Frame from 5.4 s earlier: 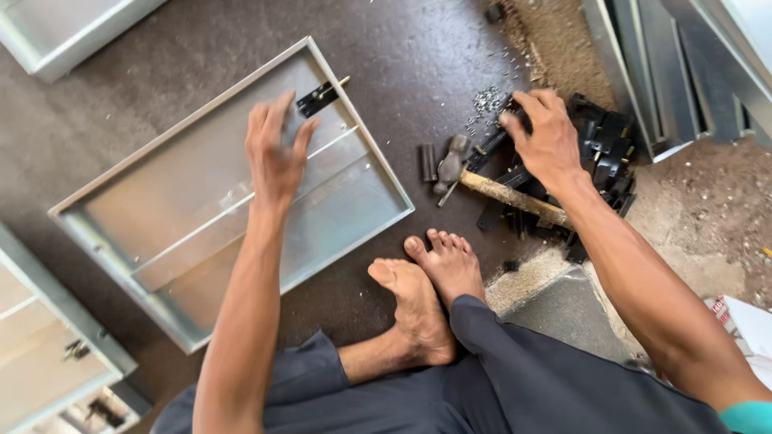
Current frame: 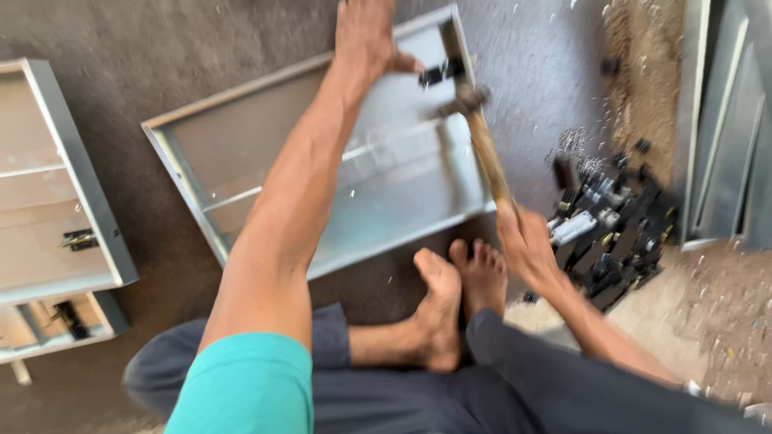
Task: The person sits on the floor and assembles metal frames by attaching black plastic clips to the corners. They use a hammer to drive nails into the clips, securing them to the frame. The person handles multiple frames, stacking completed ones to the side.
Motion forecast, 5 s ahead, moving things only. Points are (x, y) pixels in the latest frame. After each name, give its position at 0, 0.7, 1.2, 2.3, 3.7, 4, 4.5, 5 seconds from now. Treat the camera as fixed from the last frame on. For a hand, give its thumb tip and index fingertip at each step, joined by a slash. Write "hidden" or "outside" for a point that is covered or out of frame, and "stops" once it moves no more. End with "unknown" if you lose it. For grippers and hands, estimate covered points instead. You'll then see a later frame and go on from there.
shallow metal tray frame: (326, 151) (300, 184) (302, 184) outside outside outside hidden hidden
shallow metal tray frame: hidden hidden hidden (47, 14) hidden hidden outside (305, 35)
wooden-handled hammer: (485, 151) (505, 117) (505, 117) (505, 117) (505, 117) (528, 112) (554, 82) (555, 178)
black latch clip with brass pin: (439, 74) (439, 74) (414, 82) hidden hidden hidden hidden hidden
left hand: (421, 65)/(399, 1) (361, 109)/(339, 107) (414, 64)/(399, 78) (16, 379)/outside (184, 247)/(184, 235) (341, 162)/(342, 153) outside (346, 139)/(326, 140)
right hand: (505, 215)/(502, 211) (428, 210)/(430, 189) (431, 225)/(425, 210) outside (357, 301)/(372, 282) (492, 226)/(511, 202) (557, 126)/(577, 96) (591, 179)/(603, 168)

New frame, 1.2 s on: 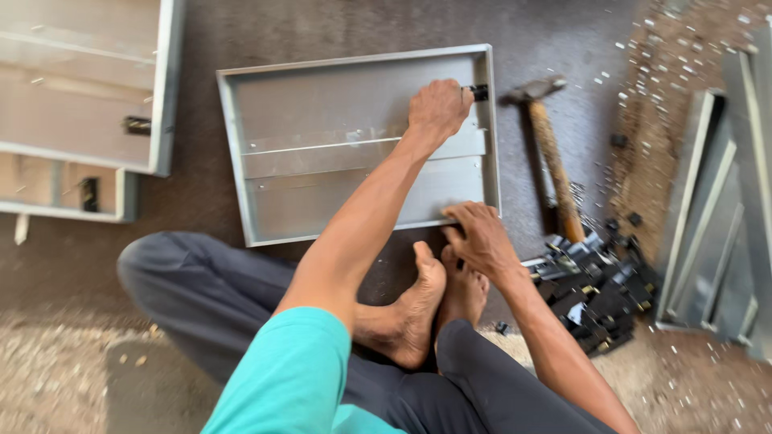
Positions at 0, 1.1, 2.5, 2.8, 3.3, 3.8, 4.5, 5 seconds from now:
shallow metal tray frame: (359, 145) outside outside outside hidden hidden hidden hidden
shallow metal tray frame: hidden outside hidden hidden outside (395, 31) (394, 85) (394, 85)
wooden-handled hammer: (546, 147) (546, 147) (546, 147) (563, 146) (586, 135) (571, 212) stops
black latch clip with brass pin: hidden hidden hidden hidden hidden hidden (482, 167) (412, 161)
left hand: (471, 89)/(452, 98) outside (238, 166)/(242, 156) (394, 141)/(396, 135) outside (397, 129)/(381, 124) (470, 168)/(474, 148) (414, 172)/(406, 147)
right hand: (449, 228)/(447, 213) outside (365, 274)/(382, 263) (508, 237)/(530, 221) (579, 174)/(603, 153) (600, 228)/(611, 221) (604, 196)/(613, 188) (605, 193)/(611, 196)

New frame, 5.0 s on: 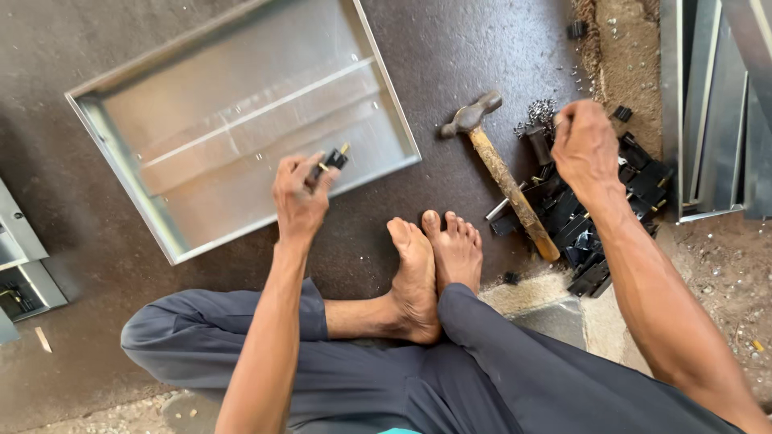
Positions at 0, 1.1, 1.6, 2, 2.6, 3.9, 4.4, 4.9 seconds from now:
wooden-handled hammer: (501, 175) (501, 175) (501, 175) (501, 170) (450, 98) (525, 107) (665, 78) (507, 66)
black latch clip with brass pin: (329, 164) (375, 30) (369, 31) (384, 48) (384, 56) hidden (391, 44) (391, 44)
thin steel punch: (497, 210) (497, 210) (497, 210) (497, 210) hidden (374, 24) (404, 28) (382, 17)
left hand: (336, 174)/(317, 153) (377, 75)/(363, 45) (371, 73)/(360, 54) (386, 75)/(370, 66) (386, 71)/(377, 63) (380, 35)/(385, 21) (400, 42)/(404, 18) (394, 28)/(394, 15)
right hand: (558, 114)/(566, 115) (417, 40)/(413, 26) (393, 71)/(409, 73) (518, 207)/(544, 195) (461, 148)/(475, 161) (533, 172)/(537, 189) (615, 143)/(573, 128) (530, 128)/(537, 162)

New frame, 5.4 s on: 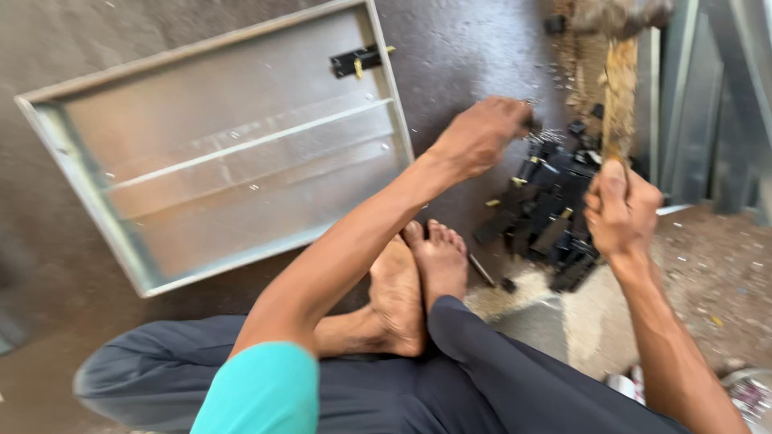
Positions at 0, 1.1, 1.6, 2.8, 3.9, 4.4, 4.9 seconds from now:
shallow metal tray frame: (223, 151) (223, 151) (223, 151) (244, 136) (285, 186) (290, 175) (295, 167)
wooden-handled hammer: (619, 90) (524, 53) (516, 183) hidden (575, 196) (450, 127) (476, 107)
thick dark metal cylinder: (531, 123) (372, 27) (395, 70) hidden (477, 166) stops
left hand: (512, 132)/(531, 109) (378, 39)/(373, 7) (385, 76)/(395, 64) (300, 159)/(273, 164) (353, 178)/(342, 164) unknown
right hand: (611, 167)/(594, 199) (521, 145)/(516, 171) (535, 222)/(558, 228) (393, 90)/(397, 70) (595, 265)/(605, 237) (477, 186)/(487, 199) (495, 187)/(500, 205)

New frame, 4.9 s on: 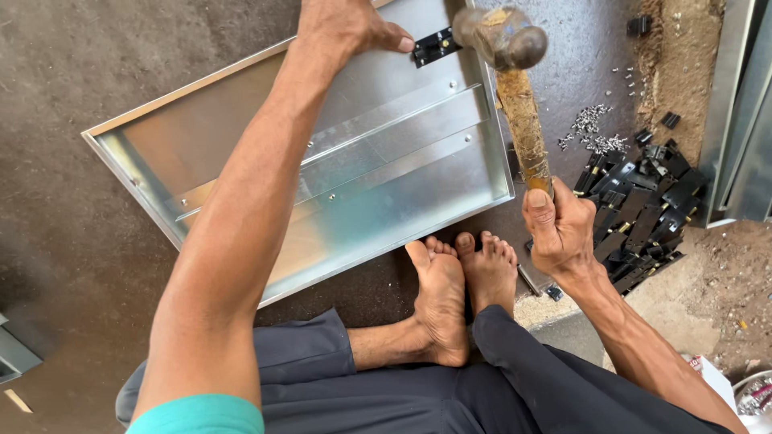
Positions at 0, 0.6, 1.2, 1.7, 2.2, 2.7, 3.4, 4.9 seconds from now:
shallow metal tray frame: (314, 157) (316, 152) (316, 143) (331, 151) (333, 146) (314, 150) (154, 194) (267, 184)
wooden-handled hammer: (519, 108) (561, 117) (475, 130) (489, 132) (523, 140) (562, 84) (588, 147) (588, 147)
left hand: (408, 48)/(375, 5) (409, 51)/(377, 4) (410, 54)/outside (409, 46)/outside (419, 63)/outside (420, 153)/(398, 128) (245, 345)/(172, 296) (348, 169)/(345, 143)
right hand: (535, 197)/(533, 214) (549, 208)/(536, 209) (510, 197)/(512, 215) (530, 192)/(527, 212) (547, 217)/(546, 237) (602, 171)/(617, 160) (387, 238)/(376, 241) (526, 142)/(526, 135)

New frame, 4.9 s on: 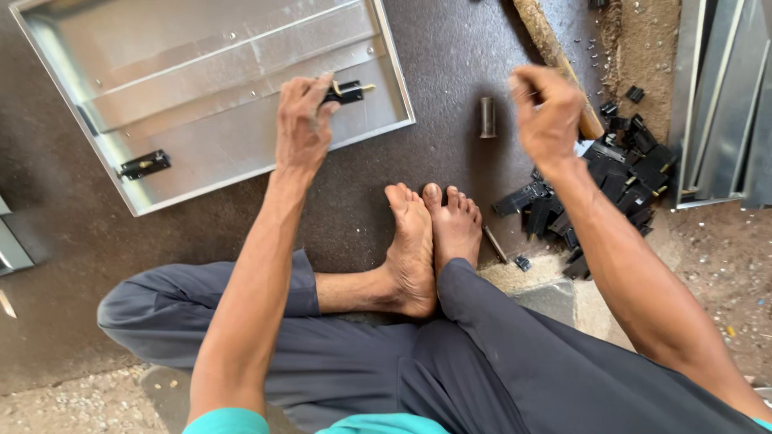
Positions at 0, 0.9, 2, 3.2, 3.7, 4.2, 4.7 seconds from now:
wooden-handled hammer: (549, 48) (549, 48) (561, 49) (574, 85) (532, 113) (476, 98) (570, 139)
black latch clip with brass pin: (344, 93) (392, 63) (406, 67) (412, 64) stops
thin steel punch: (496, 245) (496, 245) (496, 245) hidden (409, 34) (411, 47) (426, 139)
left hand: (334, 102)/(332, 72) (385, 92)/(380, 77) (409, 79)/(397, 73) (489, 236)/(495, 236) (413, 39)/(416, 27) (409, 56)/(414, 30) (430, 114)/(418, 104)
right hand: (510, 79)/(510, 73) (414, 92)/(427, 76) (576, 108)/(581, 122) (571, 146)/(564, 174) (544, 168)/(542, 188) (520, 155)/(525, 168) (573, 188)/(568, 210)

